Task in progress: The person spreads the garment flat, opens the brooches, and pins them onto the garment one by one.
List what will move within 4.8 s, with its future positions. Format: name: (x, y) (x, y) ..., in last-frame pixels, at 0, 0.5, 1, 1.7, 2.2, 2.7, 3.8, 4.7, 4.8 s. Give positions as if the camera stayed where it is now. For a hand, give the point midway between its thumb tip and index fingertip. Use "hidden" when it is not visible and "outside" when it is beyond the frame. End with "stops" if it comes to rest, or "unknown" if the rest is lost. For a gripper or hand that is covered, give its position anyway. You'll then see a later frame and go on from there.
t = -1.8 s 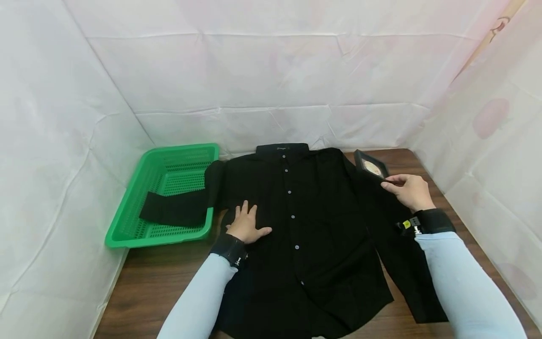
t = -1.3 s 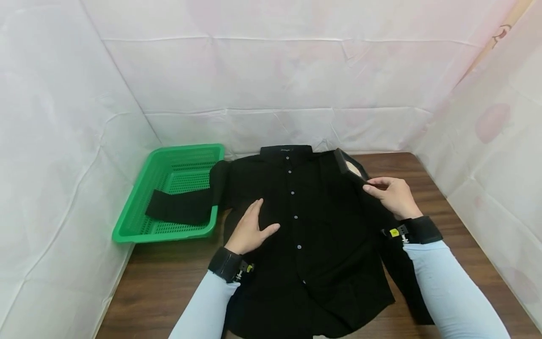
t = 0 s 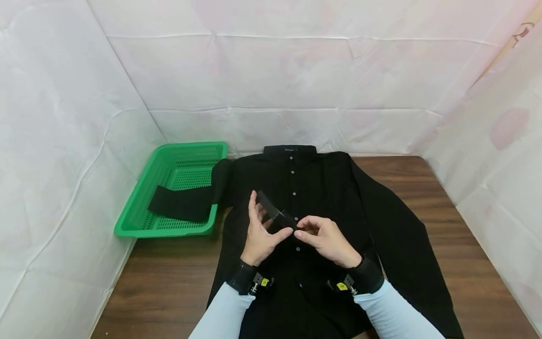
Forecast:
black square display case with clear window: (275, 214) (280, 218) (281, 221) (282, 225) (282, 226) (284, 224) (288, 218) stops
left hand: (270, 210) (275, 215) (276, 217) (278, 221) (278, 221) (278, 219) (275, 217) stops
right hand: (295, 233) (290, 233) (289, 236) (290, 241) (290, 241) (288, 240) (295, 237) (307, 243) (307, 243)

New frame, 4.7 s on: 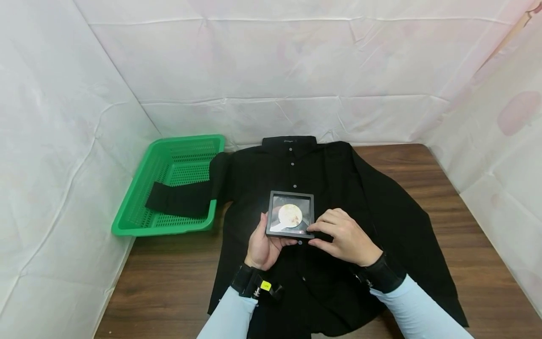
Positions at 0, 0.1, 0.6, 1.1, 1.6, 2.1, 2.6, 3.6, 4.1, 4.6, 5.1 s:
black square display case with clear window: (290, 215) (290, 215) (292, 216) (297, 217) (305, 218) (310, 222) (314, 220) (318, 214) (319, 215) (316, 215) (310, 210)
round cream brooch: (290, 216) (290, 216) (292, 217) (296, 216) (303, 220) (308, 225) (312, 231) (317, 224) (317, 225) (314, 225) (309, 220)
left hand: (271, 211) (271, 211) (271, 213) (284, 216) (291, 225) (295, 232) (299, 237) (296, 233) (299, 234) (296, 234) (291, 231)
right hand: (308, 239) (309, 239) (311, 237) (318, 223) (329, 210) (336, 197) (344, 186) (347, 181) (346, 183) (344, 181) (324, 206)

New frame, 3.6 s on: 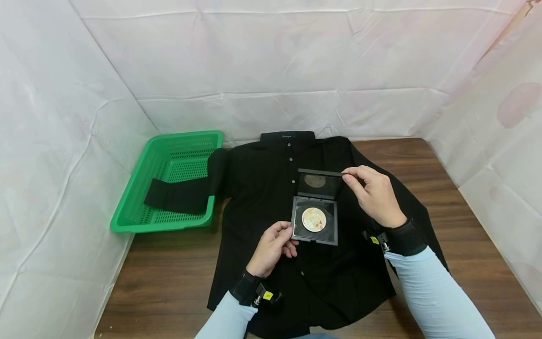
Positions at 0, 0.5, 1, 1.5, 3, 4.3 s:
black square display case with clear window: (316, 210) (317, 211) (313, 210) (308, 205) (306, 202) (273, 201)
round cream brooch: (314, 219) (315, 221) (311, 221) (306, 216) (306, 218) (323, 199)
left hand: (294, 229) (297, 229) (294, 230) (289, 227) (288, 228) (258, 224)
right hand: (345, 176) (344, 178) (341, 177) (321, 202) (300, 217) (319, 198)

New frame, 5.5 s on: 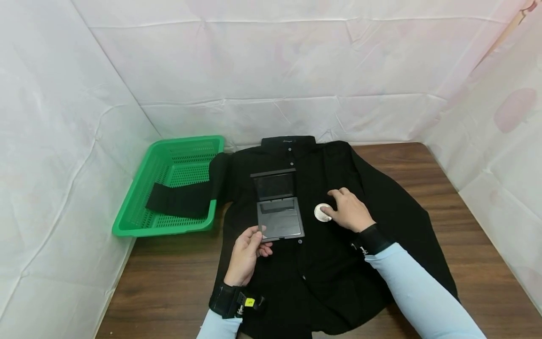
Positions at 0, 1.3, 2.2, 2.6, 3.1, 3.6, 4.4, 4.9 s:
left hand: (262, 231) (268, 231) (265, 227) (261, 218) (258, 214) (262, 215) (265, 217) (266, 217)
right hand: (325, 201) (298, 171) (295, 192) (294, 206) (293, 217) (291, 213) (299, 202) (299, 203)

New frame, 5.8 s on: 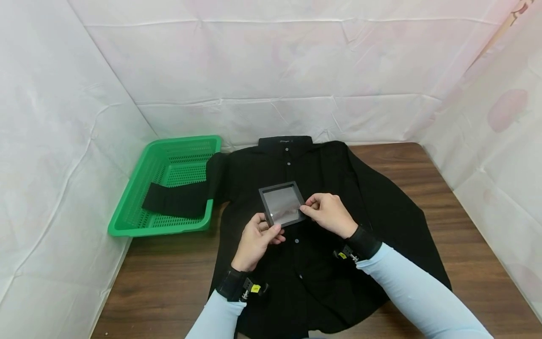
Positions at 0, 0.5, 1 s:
black square display case with clear window: (283, 204) (286, 205) (308, 192)
right hand: (303, 209) (305, 208) (328, 191)

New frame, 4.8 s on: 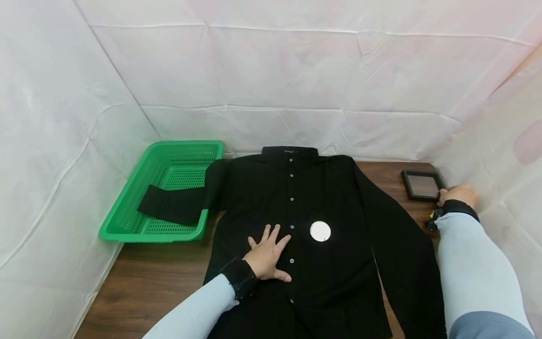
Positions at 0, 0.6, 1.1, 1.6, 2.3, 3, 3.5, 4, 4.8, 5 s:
round cream brooch: (320, 231) (320, 231) (320, 231) (320, 231) (321, 229) (319, 229) (320, 230) (320, 227) (313, 212) (308, 215)
right hand: (448, 196) (456, 193) (441, 177) (360, 201) (322, 224) (316, 229) (318, 229) (320, 223) (319, 208) (314, 212)

